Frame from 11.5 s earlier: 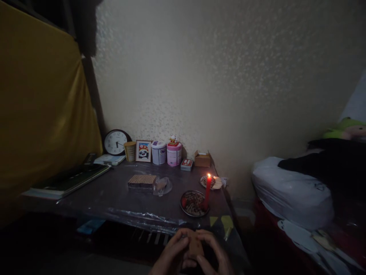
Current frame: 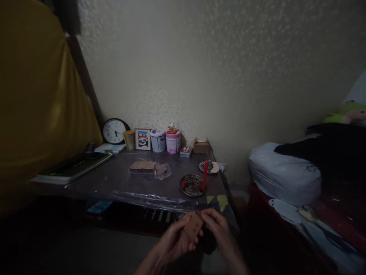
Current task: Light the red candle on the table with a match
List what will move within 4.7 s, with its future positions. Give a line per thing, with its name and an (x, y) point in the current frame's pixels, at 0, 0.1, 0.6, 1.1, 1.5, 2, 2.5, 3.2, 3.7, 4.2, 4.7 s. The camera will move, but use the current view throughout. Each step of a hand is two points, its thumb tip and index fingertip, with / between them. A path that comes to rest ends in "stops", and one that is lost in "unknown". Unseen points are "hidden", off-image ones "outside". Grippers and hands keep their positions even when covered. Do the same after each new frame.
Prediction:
small brown matchbox: (193, 226) (193, 226) (191, 226) (189, 226) (190, 228) (190, 229) (190, 231) (190, 233) (191, 236) (192, 236) (193, 237)
left hand: (189, 216)/(199, 215) (189, 216)/(199, 215) (189, 216)/(197, 217) (188, 216)/(196, 219) (189, 218)/(197, 221) (189, 219)/(197, 222) (189, 219)/(197, 222) (190, 222)/(198, 222) (193, 225)/(200, 221) stops

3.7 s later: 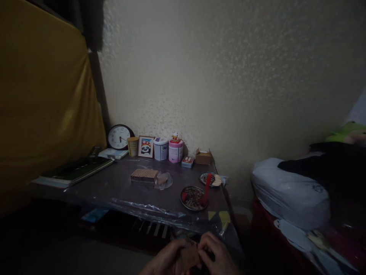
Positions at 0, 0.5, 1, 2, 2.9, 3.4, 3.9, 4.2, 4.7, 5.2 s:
small brown matchbox: (190, 257) (191, 256) (193, 258) (185, 236) (187, 239) (189, 237) (193, 235) (193, 234) (192, 231) (193, 230)
left hand: (193, 243)/(200, 240) (193, 245)/(201, 243) (194, 245)/(200, 243) (185, 228)/(184, 223) (187, 228)/(184, 231) (189, 229)/(187, 228) (196, 244)/(195, 229) (194, 240)/(194, 228) (190, 235)/(190, 229) (191, 237)/(191, 230)
right hand: (202, 250)/(200, 256) (203, 249)/(202, 255) (203, 251)/(203, 257) (191, 252)/(191, 256) (196, 245)/(196, 250) (197, 243)/(199, 247) (201, 239)/(204, 243) (203, 238)/(207, 243) (213, 229)/(216, 220) (214, 227)/(215, 224)

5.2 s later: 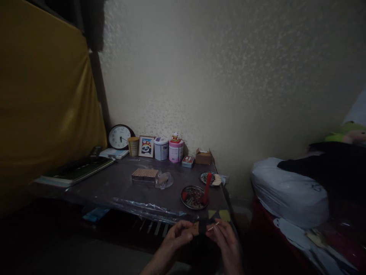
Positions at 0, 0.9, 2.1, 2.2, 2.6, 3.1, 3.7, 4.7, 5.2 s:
small brown matchbox: (194, 228) (194, 227) (194, 227) (195, 228) (194, 227) (194, 226) (193, 223) (189, 222) (189, 223)
wooden match: (213, 227) (202, 229) (200, 225) (200, 226) (200, 226) (199, 224) (199, 221) (212, 217) (222, 213)
left hand: (192, 235)/(192, 228) (191, 232)/(191, 227) (191, 233)/(191, 229) (191, 233)/(191, 229) (191, 231)/(191, 227) (190, 230)/(191, 226) (189, 226)/(190, 223) (188, 225)/(189, 224) (185, 223)/(188, 221)
right hand: (214, 225)/(215, 222) (208, 237)/(204, 233) (207, 236)/(204, 232) (207, 236)/(204, 232) (206, 234)/(202, 233) (206, 233)/(203, 230) (207, 229)/(203, 227) (216, 220)/(213, 219) (231, 215)/(226, 217)

